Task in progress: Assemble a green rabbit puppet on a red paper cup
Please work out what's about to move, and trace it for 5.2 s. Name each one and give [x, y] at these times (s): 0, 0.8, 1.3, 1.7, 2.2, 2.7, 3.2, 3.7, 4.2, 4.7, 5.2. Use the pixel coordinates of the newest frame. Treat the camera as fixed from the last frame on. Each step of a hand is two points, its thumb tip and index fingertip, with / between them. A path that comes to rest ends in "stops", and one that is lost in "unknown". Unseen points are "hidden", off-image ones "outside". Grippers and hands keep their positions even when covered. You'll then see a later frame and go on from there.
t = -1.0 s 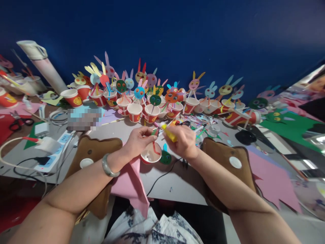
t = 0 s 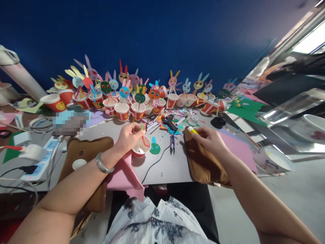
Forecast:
yellow glue stick: [193, 131] [179, 129] [179, 128] [177, 132] stops
black hot glue gun: [170, 123] [170, 123] [170, 123] [168, 120] [188, 115] [187, 118] [184, 116] [170, 139] [157, 138] [154, 137] [153, 138]
right hand: [190, 132]/[193, 134] [177, 129]/[180, 127] [177, 127]/[180, 127] [168, 124]/[170, 120] [190, 115]/[192, 113] [182, 120]/[187, 127] [181, 121]/[186, 129] [166, 144]/[165, 146] [154, 144]/[153, 144] [152, 143]/[152, 144] [152, 145]/[153, 147]

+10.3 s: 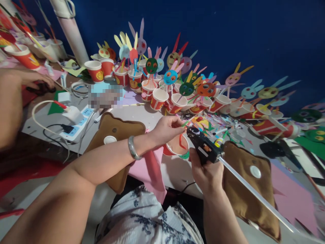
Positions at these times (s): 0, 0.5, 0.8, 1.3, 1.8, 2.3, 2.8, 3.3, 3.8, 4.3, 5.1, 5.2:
black hot glue gun: [204, 146] [204, 145] [204, 146] [207, 145] [209, 144] [205, 145] [216, 145] [207, 144] [238, 153] [224, 157] [216, 157] [211, 158]
right hand: [190, 148]/[189, 155] [191, 148]/[192, 156] [191, 149]/[190, 155] [193, 149]/[193, 155] [195, 147]/[193, 148] [193, 149]/[192, 152] [200, 146]/[197, 148] [195, 148]/[194, 148] [219, 152]/[219, 152] [224, 165]/[224, 157] [200, 159]/[198, 154] [193, 153]/[192, 152]

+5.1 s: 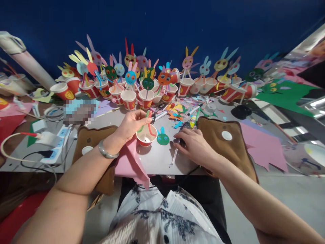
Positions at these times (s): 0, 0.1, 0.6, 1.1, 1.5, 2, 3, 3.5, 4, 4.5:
green paper rabbit head with blue ears: [163, 138] [163, 138] [162, 135] [168, 115] [149, 112] stops
right hand: [175, 141]/[174, 137] [169, 138]/[170, 137] [161, 138]/[165, 134] [171, 118]/[178, 116] [152, 113]/[163, 112] [150, 113]/[160, 113] [146, 118]/[156, 112] [147, 116]/[153, 107] [148, 116]/[157, 104] [149, 116]/[158, 107]

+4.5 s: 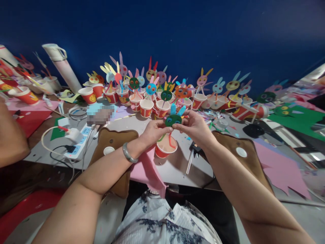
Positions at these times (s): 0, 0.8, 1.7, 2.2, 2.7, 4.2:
right hand: [171, 125]/[178, 117] [168, 123]/[172, 124] stops

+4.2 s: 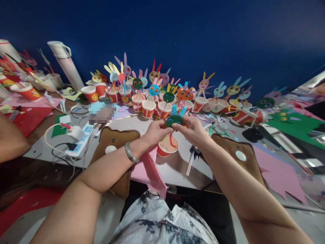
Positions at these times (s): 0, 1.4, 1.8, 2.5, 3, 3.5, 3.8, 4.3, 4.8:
green paper rabbit head with blue ears: [175, 121] [174, 120] [175, 119] [176, 121] [176, 121] [175, 120] [174, 119] [174, 113] [191, 106]
red paper cup with paper strips: [167, 146] [166, 146] [168, 143] [168, 145] [169, 145] [168, 145] [168, 143] [169, 138] [180, 130]
left hand: [178, 130]/[174, 128] [179, 128]/[172, 128] [175, 130]/[173, 127] [175, 132]/[172, 130] [174, 135]/[173, 133] [173, 135]/[172, 132] [176, 134]/[173, 129] [177, 130]/[172, 125] [174, 117]/[171, 118]
right hand: [170, 124]/[174, 126] [171, 126]/[172, 125] [171, 124]/[170, 123] [171, 125]/[171, 125] [170, 125]/[170, 126] [170, 126]/[170, 123] [170, 149]/[176, 115] [168, 143]/[176, 114] [179, 137]/[185, 118]

